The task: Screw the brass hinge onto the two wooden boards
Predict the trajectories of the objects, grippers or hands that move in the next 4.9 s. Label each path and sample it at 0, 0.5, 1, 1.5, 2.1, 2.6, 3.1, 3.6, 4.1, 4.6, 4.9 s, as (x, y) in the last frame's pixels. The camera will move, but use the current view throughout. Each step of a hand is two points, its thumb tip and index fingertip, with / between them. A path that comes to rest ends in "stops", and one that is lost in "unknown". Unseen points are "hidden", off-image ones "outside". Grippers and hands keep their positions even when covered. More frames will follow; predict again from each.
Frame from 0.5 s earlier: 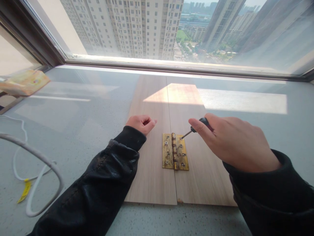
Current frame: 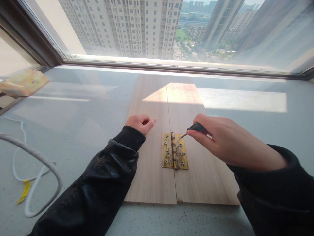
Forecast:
right hand: (188, 131)/(198, 134) (191, 122)/(210, 135) (189, 132)/(199, 135) (192, 124)/(213, 138) (190, 130)/(200, 132) (194, 129)/(208, 139) (191, 125)/(210, 138) (188, 129)/(206, 136) (191, 127)/(205, 137) (188, 129)/(212, 141) (192, 126)/(213, 141)

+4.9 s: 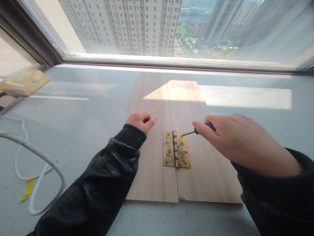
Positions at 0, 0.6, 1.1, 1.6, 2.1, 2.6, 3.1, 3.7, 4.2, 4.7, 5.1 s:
black-handled screwdriver: (199, 130) (197, 123) (199, 128) (199, 126) (199, 126) (200, 125) (198, 127) (200, 127) (200, 125) (198, 127) (196, 126)
right hand: (194, 123)/(216, 138) (189, 122)/(204, 129) (194, 127)/(208, 134) (197, 131)/(194, 129) (196, 123)/(209, 130) (191, 120)/(216, 133) (193, 130)/(203, 132) (195, 123)/(217, 136) (195, 123)/(215, 134) (195, 129)/(201, 130) (191, 122)/(195, 127)

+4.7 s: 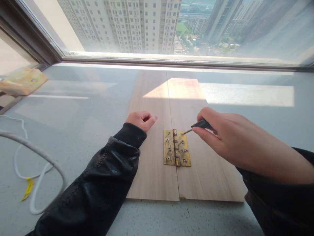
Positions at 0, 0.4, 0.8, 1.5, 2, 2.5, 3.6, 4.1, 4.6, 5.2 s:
left hand: (157, 116)/(150, 125) (157, 116)/(149, 125) (157, 116)/(150, 125) (157, 116)/(149, 125) (156, 116)/(149, 125) (159, 117)/(152, 125) (208, 127)/(208, 119) (206, 131)/(198, 124) (153, 95)/(155, 104) (154, 97)/(156, 106)
right hand: (196, 127)/(202, 128) (192, 119)/(197, 125) (196, 123)/(199, 127) (191, 117)/(196, 121) (191, 118)/(213, 127) (193, 128)/(199, 127) (206, 130)/(211, 127) (197, 119)/(223, 133) (202, 123)/(207, 127) (197, 115)/(220, 129)

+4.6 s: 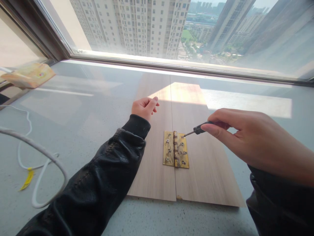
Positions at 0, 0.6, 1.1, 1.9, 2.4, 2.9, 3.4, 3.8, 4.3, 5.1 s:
black-handled screwdriver: (202, 128) (200, 126) (199, 125) (200, 126) (194, 126) (191, 124) (199, 128) (201, 133) (197, 128) (197, 124)
left hand: (157, 97)/(158, 106) (158, 99)/(159, 108) (159, 100)/(159, 109) (160, 102)/(160, 110) stops
right hand: (203, 127)/(207, 131) (198, 119)/(220, 133) (201, 120)/(219, 139) (204, 120)/(210, 132) (191, 119)/(186, 116) (195, 113)/(196, 113) (209, 117)/(201, 122) (203, 119)/(209, 131) (203, 115)/(203, 121) (215, 110)/(195, 118)

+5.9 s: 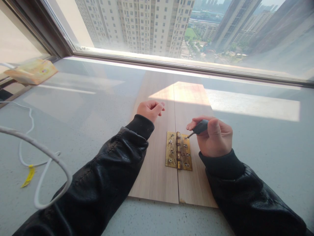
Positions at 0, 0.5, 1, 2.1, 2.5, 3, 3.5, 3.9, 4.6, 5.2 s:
black-handled screwdriver: (199, 128) (201, 129) (202, 128) (201, 129) (201, 128) (203, 128) (204, 128) (201, 130) (204, 132) (222, 126)
right hand: (212, 120)/(196, 120) (215, 120)/(201, 123) (215, 122)/(204, 121) (213, 124)/(202, 126) (219, 115)/(194, 126) (217, 120)/(202, 124) (226, 109)/(201, 131) (217, 121)/(200, 128) (228, 120)/(201, 134) (277, 104)/(218, 129)

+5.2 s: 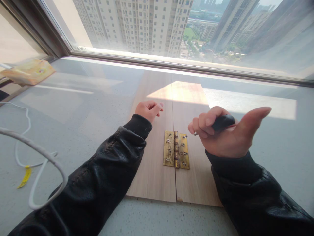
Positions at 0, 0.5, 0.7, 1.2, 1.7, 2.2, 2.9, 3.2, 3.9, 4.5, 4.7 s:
black-handled screwdriver: (217, 125) (195, 135) (195, 135) (194, 135) (220, 122) (208, 121) (198, 136) (198, 138) (189, 137) (195, 138) (189, 140)
small metal screw: (185, 136) (183, 137) (184, 137) (184, 136) (176, 128) stops
right hand: (269, 102)/(213, 127) (181, 136)/(191, 141) (183, 136)/(190, 140) (189, 136)/(187, 137) (202, 122)/(212, 127) (218, 101)/(211, 114) (199, 115)/(201, 137) (196, 122)/(198, 142) (199, 126)/(187, 129) (199, 131)/(196, 137) (190, 138)/(190, 133)

